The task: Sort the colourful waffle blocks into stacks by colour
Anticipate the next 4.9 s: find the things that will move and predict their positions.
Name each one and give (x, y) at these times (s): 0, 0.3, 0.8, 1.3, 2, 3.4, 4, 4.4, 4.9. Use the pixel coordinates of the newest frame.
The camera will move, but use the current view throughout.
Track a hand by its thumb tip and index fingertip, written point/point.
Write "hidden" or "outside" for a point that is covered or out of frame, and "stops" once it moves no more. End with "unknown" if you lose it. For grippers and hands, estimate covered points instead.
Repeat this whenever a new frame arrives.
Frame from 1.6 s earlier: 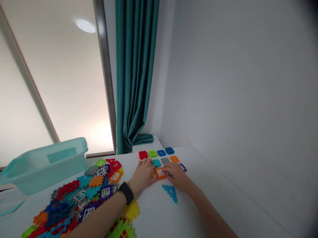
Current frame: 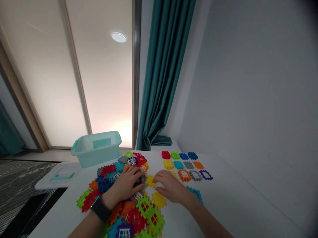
yellow waffle block: (159, 200) (159, 200) (159, 199) (151, 186) (151, 185) (152, 180) (147, 178) (148, 179) (144, 173)
left hand: (143, 186)/(146, 177) (143, 188)/(146, 178) (144, 194)/(147, 183) (146, 196)/(149, 178) (142, 191)/(145, 181) (142, 187)/(147, 173) (142, 184)/(143, 171) (143, 186)/(144, 172) (141, 182)/(139, 172)
right hand: (157, 189)/(153, 185) (161, 197)/(155, 191) (163, 212)/(158, 195) (153, 196)/(152, 181) (154, 194)/(152, 180) (158, 177)/(157, 179) (156, 187)/(151, 175) (157, 186)/(151, 181) (157, 183)/(153, 177)

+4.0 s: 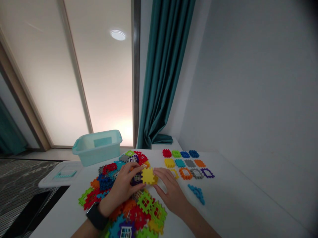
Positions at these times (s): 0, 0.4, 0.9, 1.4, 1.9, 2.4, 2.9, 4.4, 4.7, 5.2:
yellow waffle block: (148, 176) (149, 177) (145, 171) (152, 177) (151, 185) (148, 179) (149, 179) (149, 183) (149, 179) (151, 179)
left hand: (143, 182)/(144, 169) (144, 185)/(145, 170) (142, 181)/(140, 170) (144, 184)/(144, 175) (147, 193)/(148, 179) (146, 188)/(145, 173) (147, 189)/(145, 174) (147, 190)/(146, 186) (146, 189)/(146, 175) (141, 185)/(147, 174)
right hand: (157, 185)/(152, 174) (158, 184)/(152, 179) (158, 181)/(154, 175) (160, 179)/(159, 182) (159, 181)/(157, 183) (158, 185)/(152, 182) (158, 185)/(153, 185) (159, 185)/(154, 186) (158, 185)/(154, 184) (160, 185)/(155, 183)

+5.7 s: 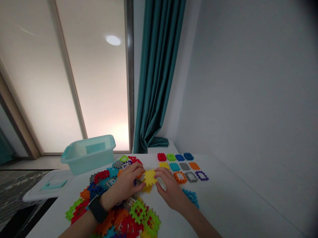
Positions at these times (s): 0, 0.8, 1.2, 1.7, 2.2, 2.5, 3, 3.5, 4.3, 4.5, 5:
yellow waffle block: (150, 177) (164, 163) stops
yellow waffle block: (147, 188) (147, 188) (147, 188) (147, 188) (147, 188) (147, 188) (147, 188) (146, 184) (143, 183) (141, 183) (140, 185)
left hand: (142, 183)/(146, 174) (160, 167)/(161, 162) (159, 168)/(161, 163) (159, 170)/(160, 165) (158, 170)/(159, 164) (156, 170)/(156, 165) (146, 178)/(149, 171) (139, 190)/(143, 174) (140, 194)/(143, 175) (139, 192)/(141, 175) (138, 195)/(141, 175)
right hand: (159, 183)/(154, 181) (171, 168)/(166, 165) (170, 168)/(166, 166) (170, 170)/(166, 167) (172, 169)/(166, 165) (169, 170)/(163, 165) (160, 174)/(156, 171) (147, 193)/(147, 184) (149, 190)/(143, 182) (147, 190)/(140, 181) (146, 193)/(143, 180)

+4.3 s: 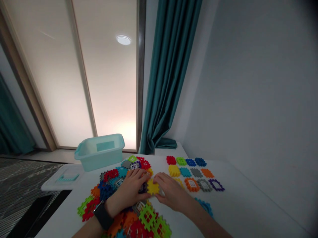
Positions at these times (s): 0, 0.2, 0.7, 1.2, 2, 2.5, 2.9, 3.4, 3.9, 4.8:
left hand: (150, 198)/(152, 179) (149, 197)/(151, 178) (148, 199)/(151, 179) (147, 195)/(149, 183) (145, 194)/(148, 186) (149, 199)/(152, 180) (147, 197)/(149, 182) (147, 195)/(149, 181) (147, 196)/(149, 181) (144, 188)/(148, 178)
right hand: (159, 195)/(153, 186) (157, 195)/(150, 185) (156, 199)/(153, 185) (159, 196)/(155, 184) (162, 193)/(156, 191) (158, 187)/(158, 189) (161, 191)/(158, 182) (160, 195)/(155, 192) stops

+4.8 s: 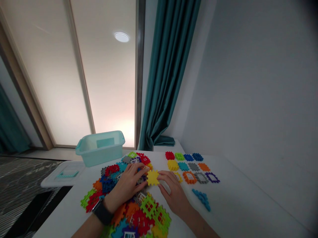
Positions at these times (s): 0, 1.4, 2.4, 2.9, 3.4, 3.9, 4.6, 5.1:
yellow waffle block: (153, 177) (153, 184) (155, 175) (167, 162) (174, 161) (173, 162) stops
left hand: (145, 180)/(149, 171) (150, 186)/(150, 185) (146, 179)/(150, 169) (160, 166)/(162, 159) (169, 164)/(169, 160) (168, 165)/(168, 162) (169, 168)/(168, 164) (168, 169)/(167, 165)
right hand: (161, 184)/(157, 183) (161, 186)/(156, 186) (163, 181)/(157, 175) (173, 166)/(169, 163) (179, 166)/(174, 162) (179, 167)/(174, 163) stops

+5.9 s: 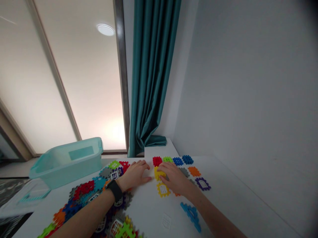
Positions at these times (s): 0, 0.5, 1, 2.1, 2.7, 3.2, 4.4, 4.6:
lime green window block: (125, 232) (125, 232) (125, 232) outside (129, 212) (128, 205) (130, 201) (130, 201)
lime green window block: outside outside outside outside (140, 222) (139, 212) (141, 208) (141, 208)
left hand: (150, 179)/(149, 172) (136, 186)/(138, 178) (115, 189)/(119, 182) outside/(131, 237) (122, 227)/(128, 211) outside/(134, 221) outside/(139, 219) outside/(136, 207)
right hand: (162, 177)/(157, 175) (153, 181)/(147, 177) (138, 185)/(133, 182) outside (141, 235)/(132, 224) outside/(129, 229) outside/(132, 232) outside/(133, 232)

